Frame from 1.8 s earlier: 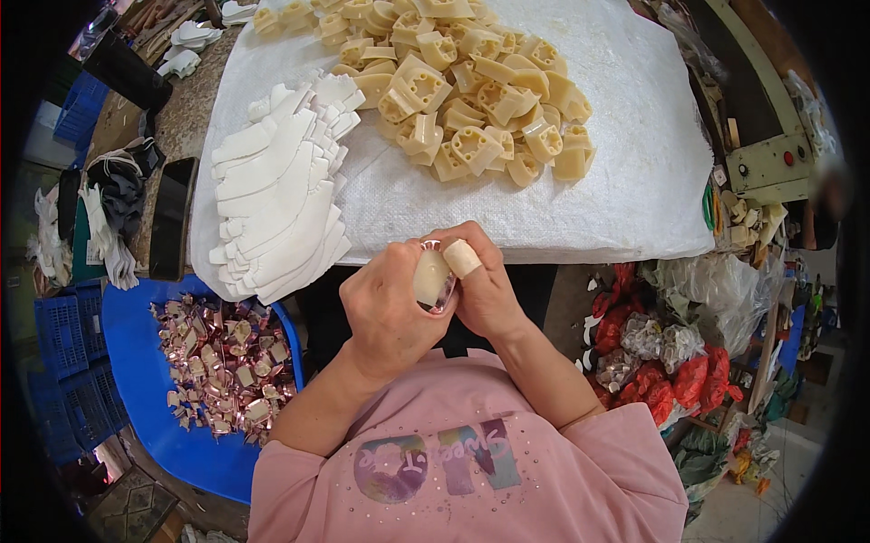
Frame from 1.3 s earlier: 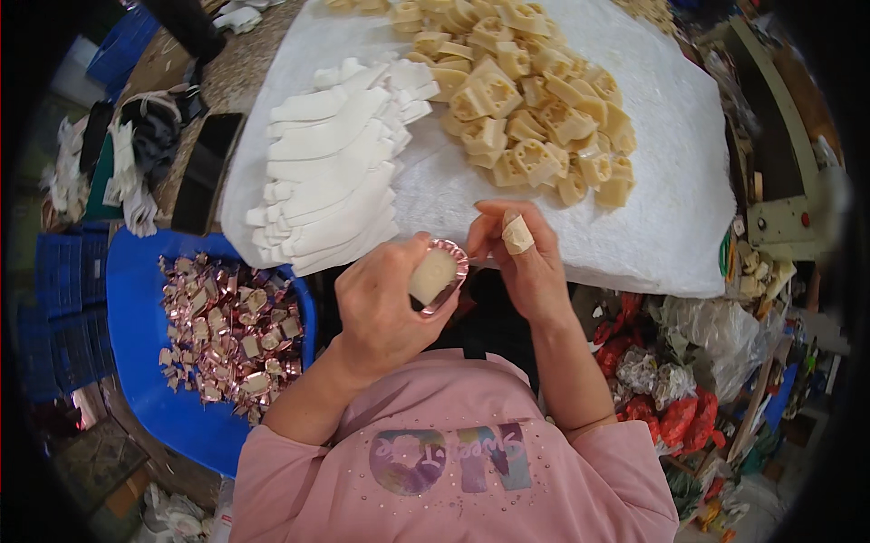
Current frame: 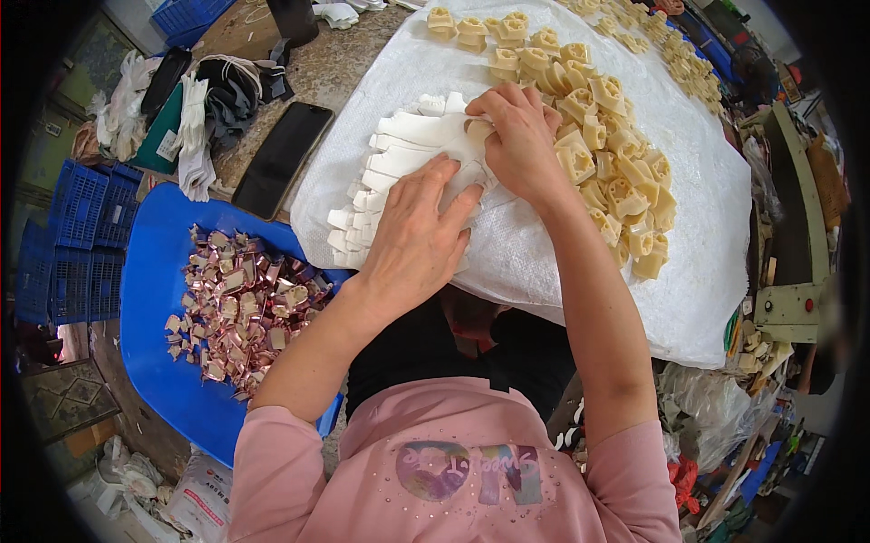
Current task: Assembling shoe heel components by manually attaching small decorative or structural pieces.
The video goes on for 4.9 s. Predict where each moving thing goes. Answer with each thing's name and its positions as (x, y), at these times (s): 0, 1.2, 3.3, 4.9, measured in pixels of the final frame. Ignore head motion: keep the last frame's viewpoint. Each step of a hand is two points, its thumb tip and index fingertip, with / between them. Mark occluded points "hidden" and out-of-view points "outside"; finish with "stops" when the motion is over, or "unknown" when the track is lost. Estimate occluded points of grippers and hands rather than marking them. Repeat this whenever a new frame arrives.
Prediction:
white-backed pink foil strip: hidden (478, 141) (506, 267) (517, 290)
left hand: (455, 233)/(477, 190) (448, 220)/(457, 206) (490, 259)/(511, 254) (522, 300)/(547, 284)
right hand: (495, 136)/(472, 115) (519, 118)/(507, 103) (597, 277)/(595, 232) (542, 311)/(572, 306)

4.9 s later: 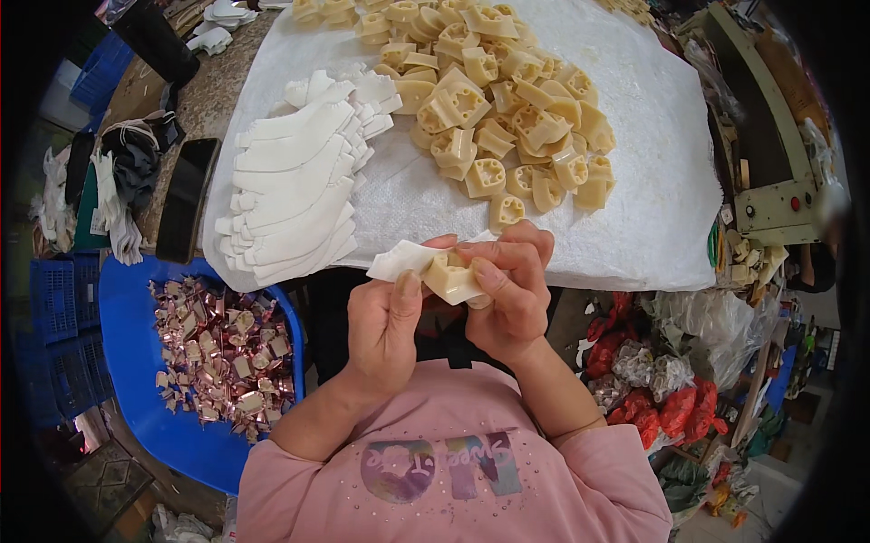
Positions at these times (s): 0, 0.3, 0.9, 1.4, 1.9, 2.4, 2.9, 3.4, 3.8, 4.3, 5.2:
beige plastic heel block: (453, 280) (443, 258) (449, 266) (461, 282) (461, 283) (446, 276) (468, 284) (468, 297) (455, 290) (469, 271) (480, 267)
white-backed pink foil strip: (411, 261) (419, 257) (437, 265) (451, 279) (451, 282) (475, 249) (468, 271) (476, 303) (464, 292) (463, 268) (462, 270)
left hand: (411, 272)/(449, 244) (406, 258)/(418, 244) (428, 276)/(433, 245) (452, 294)/(445, 275) (464, 289)/(454, 288) (438, 293)/(435, 292) (452, 302)/(456, 298) (440, 300)/(436, 308) (445, 299)/(440, 302) (467, 280)/(463, 262) (466, 313)/(467, 266)
right hand: (458, 274)/(475, 263) (466, 285)/(461, 272) (466, 277)/(465, 267) (471, 299)/(467, 283) (474, 297)/(469, 281) (490, 278)/(481, 262) (496, 289)/(471, 270) (478, 288)/(466, 260) (459, 287)/(450, 240) (476, 271)/(475, 256) (475, 294)/(480, 226)

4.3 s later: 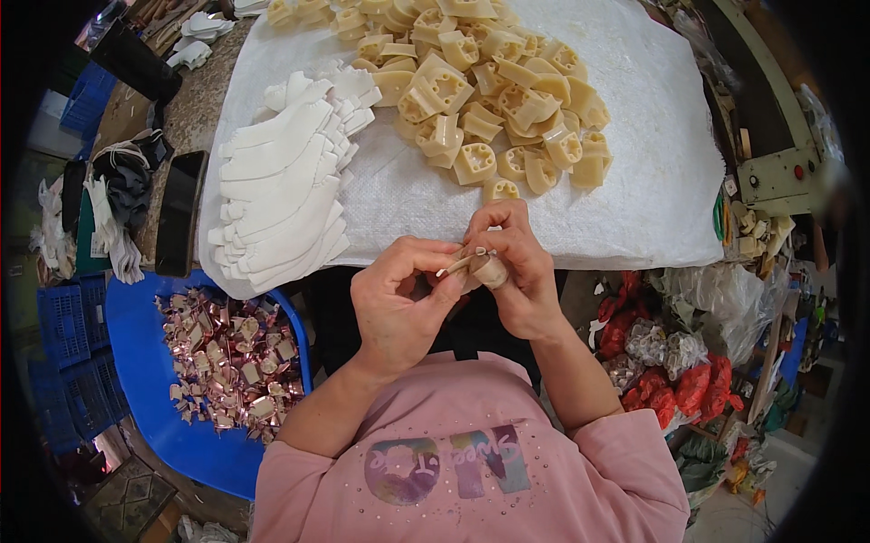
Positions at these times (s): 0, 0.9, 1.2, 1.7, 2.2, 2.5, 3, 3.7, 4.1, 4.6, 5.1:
beige plastic heel block: (462, 267) (472, 263) (450, 289) (463, 309) (442, 276) (443, 274) (433, 264) (448, 284) (452, 287) (443, 277) (422, 273)
white-backed pink foil strip: (455, 265) (453, 268) (442, 277) (450, 300) (439, 261) (440, 264) (428, 257) (441, 302) (454, 309) (449, 298) (432, 281)
left hand: (460, 277)/(455, 259) (460, 312)/(457, 264) (441, 273)/(453, 226) (427, 291)/(441, 226) (418, 250)/(422, 221) (426, 261)/(441, 234) (417, 283)/(409, 201) (453, 292)/(453, 248) (469, 294)/(443, 268) (466, 279)/(432, 258) (446, 286)/(418, 258)
right hand: (470, 267)/(467, 251) (469, 291)/(468, 221) (441, 310)/(441, 246) (445, 271)/(438, 281) (460, 279)/(429, 238) (448, 279)/(430, 254) (447, 274)/(454, 239) (461, 261)/(465, 261) (469, 255)/(446, 256) (475, 243)/(441, 238) (467, 269)/(434, 237)

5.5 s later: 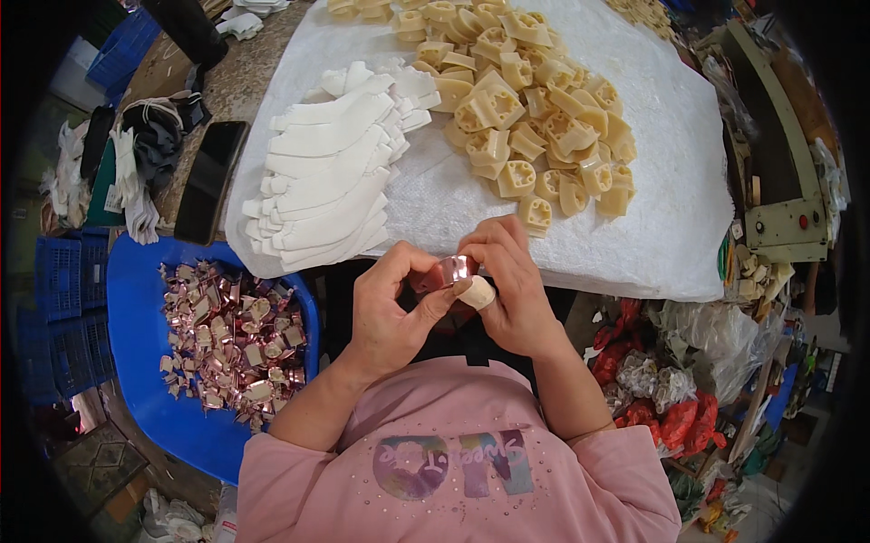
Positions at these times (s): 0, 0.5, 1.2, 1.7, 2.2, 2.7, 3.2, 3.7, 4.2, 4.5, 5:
beige plastic heel block: (443, 276) (242, 277) hidden hidden hidden hidden hidden hidden hidden hidden hidden
white-backed pink foil strip: (447, 271) (244, 269) hidden hidden hidden hidden hidden hidden hidden hidden hidden
beige plastic heel block: (536, 214) (536, 214) (536, 214) (536, 214) (536, 214) (531, 218) (540, 236) (499, 278) (486, 272) (486, 254) (489, 260)
white-backed pink foil strip: hidden (345, 138) (345, 138) (342, 136) (399, 168) (425, 235) (432, 233) (440, 247) (437, 261) (445, 246) (467, 261)
left hand: (460, 292)/(439, 271) (249, 287)/(235, 279) (368, 229)/(374, 194) (400, 206)/(405, 172) (425, 242)/(418, 187) (408, 220)/(436, 208) (414, 225)/(443, 215) (449, 247)/(483, 235) (454, 258)/(480, 236) (441, 250)/(451, 228) (465, 266)/(469, 249)
right hand: (452, 289)/(461, 265) (419, 204)/(412, 173) (408, 116)/(393, 98) (405, 117)/(386, 100) (506, 167)/(511, 151) (543, 243)/(530, 209) (542, 257)/(536, 220) (499, 275)/(521, 262) (490, 279)/(501, 255) (493, 278)/(507, 258) (492, 291)/(491, 286)

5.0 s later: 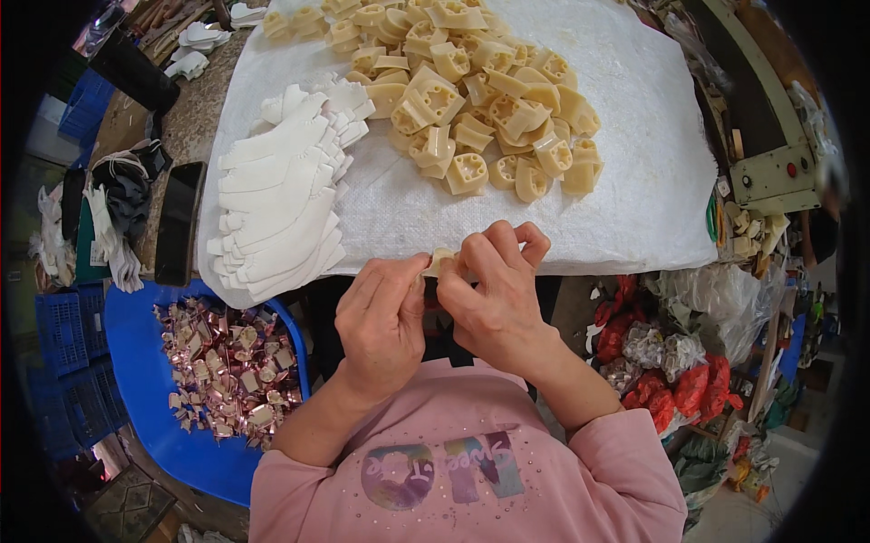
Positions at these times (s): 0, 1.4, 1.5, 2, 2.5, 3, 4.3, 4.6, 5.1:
beige plastic heel block: (442, 263) (410, 273) (427, 288) (447, 284) (452, 304) (444, 284) (462, 286) (442, 291) (450, 310)
white-backed pink foil strip: (428, 265) (437, 244) (456, 261) (448, 272) (460, 309) (457, 290) (439, 294) (429, 274) (436, 286)
left hand: (417, 274)/(420, 255) (412, 293)/(403, 291) (425, 302)/(418, 302) (430, 302)/(438, 292) (441, 310)/(422, 310) (441, 290)/(430, 277) (432, 313)/(450, 263) (434, 289)/(442, 245) (437, 301)/(440, 239)
right hand: (454, 293)/(449, 289) (458, 301)/(458, 276) (488, 271)/(467, 258) (476, 286)/(452, 274) (458, 286)/(445, 267) (463, 254)/(443, 244) (458, 298)/(458, 237) (443, 300)/(444, 260) (436, 287)/(424, 285)

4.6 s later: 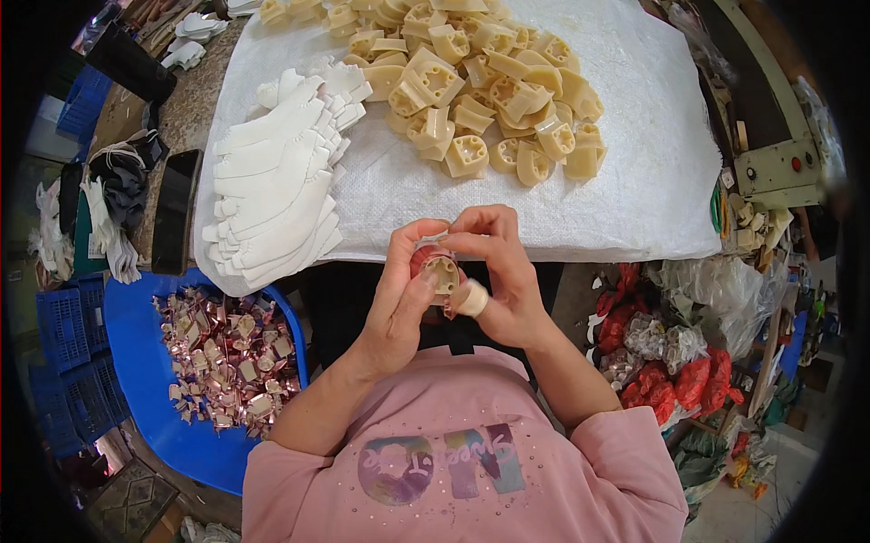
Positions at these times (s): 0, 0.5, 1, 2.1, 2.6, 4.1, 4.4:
beige plastic heel block: (440, 276) (449, 295) (434, 274) (452, 287) (455, 279) (302, 289) (194, 355)
white-backed pink foil strip: (427, 258) (436, 270) (427, 263) (443, 304) (460, 299) (317, 273) (198, 352)
left hand: (432, 273)/(441, 228) (433, 284)/(438, 222) (424, 263)/(431, 214) (451, 293)/(450, 251) (470, 284)/(450, 247) (318, 284)/(278, 252) (205, 348)/(179, 341)
right hand: (441, 285)/(442, 243) (434, 271)/(422, 269) (452, 274)/(424, 234) (463, 248)/(463, 258) (474, 244)/(453, 248) (401, 228)/(384, 207) (362, 200)/(346, 171)

